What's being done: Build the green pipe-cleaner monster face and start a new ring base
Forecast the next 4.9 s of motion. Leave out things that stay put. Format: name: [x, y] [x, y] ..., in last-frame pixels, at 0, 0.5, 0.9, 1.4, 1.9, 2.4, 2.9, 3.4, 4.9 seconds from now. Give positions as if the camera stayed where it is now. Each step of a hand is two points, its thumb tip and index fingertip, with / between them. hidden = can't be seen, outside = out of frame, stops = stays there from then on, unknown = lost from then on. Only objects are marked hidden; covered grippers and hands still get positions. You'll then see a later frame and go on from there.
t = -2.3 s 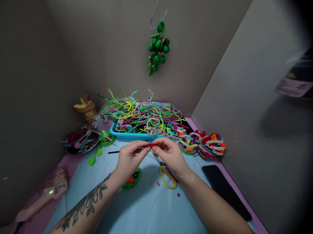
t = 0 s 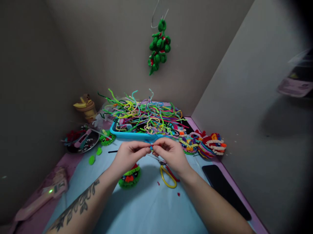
small red pipe-cleaner piece: [152, 146] [152, 146] [151, 145] [151, 146] [152, 145] [153, 144] [153, 143] [154, 146] [117, 121]
left hand: [150, 150]/[152, 148] [150, 151]/[153, 148] [150, 149]/[152, 146] [150, 150]/[152, 147] [150, 149]/[151, 145] [151, 147]/[150, 145] [151, 147]/[149, 145] [153, 151]/[150, 146] [119, 126]/[115, 123]

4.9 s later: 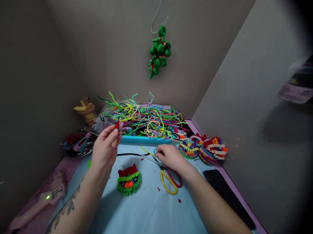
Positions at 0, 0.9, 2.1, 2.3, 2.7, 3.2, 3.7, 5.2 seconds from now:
small red pipe-cleaner piece: [117, 125] [154, 159] hidden hidden hidden [107, 154] [108, 156] [139, 153]
blue pipe cleaner: [156, 153] [164, 166] outside outside outside [141, 187] hidden [147, 143]
left hand: [119, 130]/[115, 127] [149, 161]/[153, 159] unknown
right hand: [158, 154]/[157, 156] [152, 150]/[151, 149] [119, 179]/[110, 175] [120, 191]/[111, 185] outside [141, 161]/[137, 160] [147, 133]/[140, 133] [153, 140]/[151, 142]

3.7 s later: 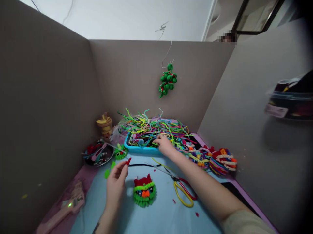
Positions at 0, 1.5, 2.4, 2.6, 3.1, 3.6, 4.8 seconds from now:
small red pipe-cleaner piece: [129, 162] [160, 157] [156, 148] [157, 149] [160, 150] [157, 150] [160, 150]
blue pipe cleaner: hidden [164, 150] [186, 167] [179, 171] stops
left hand: [128, 165]/[127, 163] [161, 159]/[161, 157] [157, 151]/[156, 148] [158, 153]/[155, 148] [160, 156]/[158, 152] [158, 156]/[156, 150] [160, 151]/[158, 152]
right hand: [160, 144]/[153, 143] [169, 147]/[167, 149] [168, 146]/[165, 146] [160, 154]/[161, 151] [159, 156]/[162, 150] [158, 156]/[158, 148] [160, 157]/[159, 147]

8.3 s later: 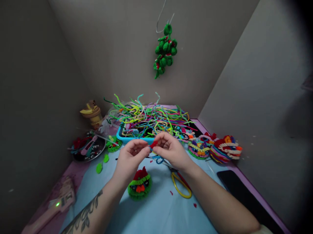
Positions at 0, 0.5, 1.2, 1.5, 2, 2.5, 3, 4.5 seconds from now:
left hand: [151, 149]/[147, 146] [151, 151]/[148, 149] [149, 154]/[151, 149] [149, 153]/[150, 150] [147, 155]/[151, 149] [147, 149]/[148, 146] stops
right hand: [152, 149]/[155, 144] [151, 153]/[149, 149] [153, 150]/[152, 149] [154, 150]/[152, 148] [155, 151]/[152, 152] [151, 150]/[151, 144] [152, 147]/[155, 148] [151, 148]/[151, 144]

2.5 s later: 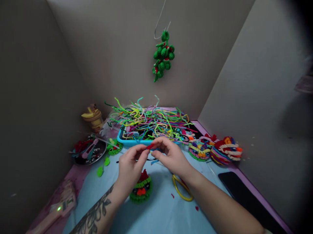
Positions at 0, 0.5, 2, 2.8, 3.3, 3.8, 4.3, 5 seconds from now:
small red pipe-cleaner piece: [151, 147] [152, 146] [153, 146] [151, 154] [151, 154] [152, 151] [153, 149] [155, 150]
blue pipe cleaner: [155, 161] [159, 163] [155, 162] [153, 163] [153, 164] [161, 167] [158, 167] [153, 164]
left hand: [148, 151]/[148, 149] [149, 149]/[149, 147] [149, 150]/[147, 147] [145, 155]/[149, 152] [149, 154]/[151, 153] [153, 154]/[152, 161] [151, 149]/[150, 154] [152, 155]/[145, 151]
right hand: [151, 152]/[151, 146] [152, 150]/[155, 151] [151, 150]/[151, 147] [154, 154]/[151, 154] [152, 154]/[152, 153] [152, 155]/[151, 151] stops

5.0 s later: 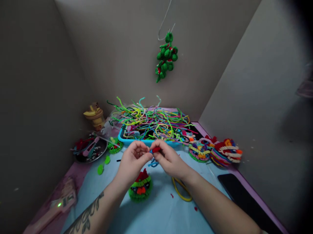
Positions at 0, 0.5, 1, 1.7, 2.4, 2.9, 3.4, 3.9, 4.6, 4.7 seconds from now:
left hand: [153, 154]/[147, 150] [152, 154]/[153, 149] [149, 149]/[151, 149] [150, 150]/[152, 149] [149, 151]/[152, 151] [151, 151]/[152, 157] [153, 150]/[153, 149] [152, 150]/[148, 148] [153, 153]/[153, 154] [153, 151]/[154, 153]

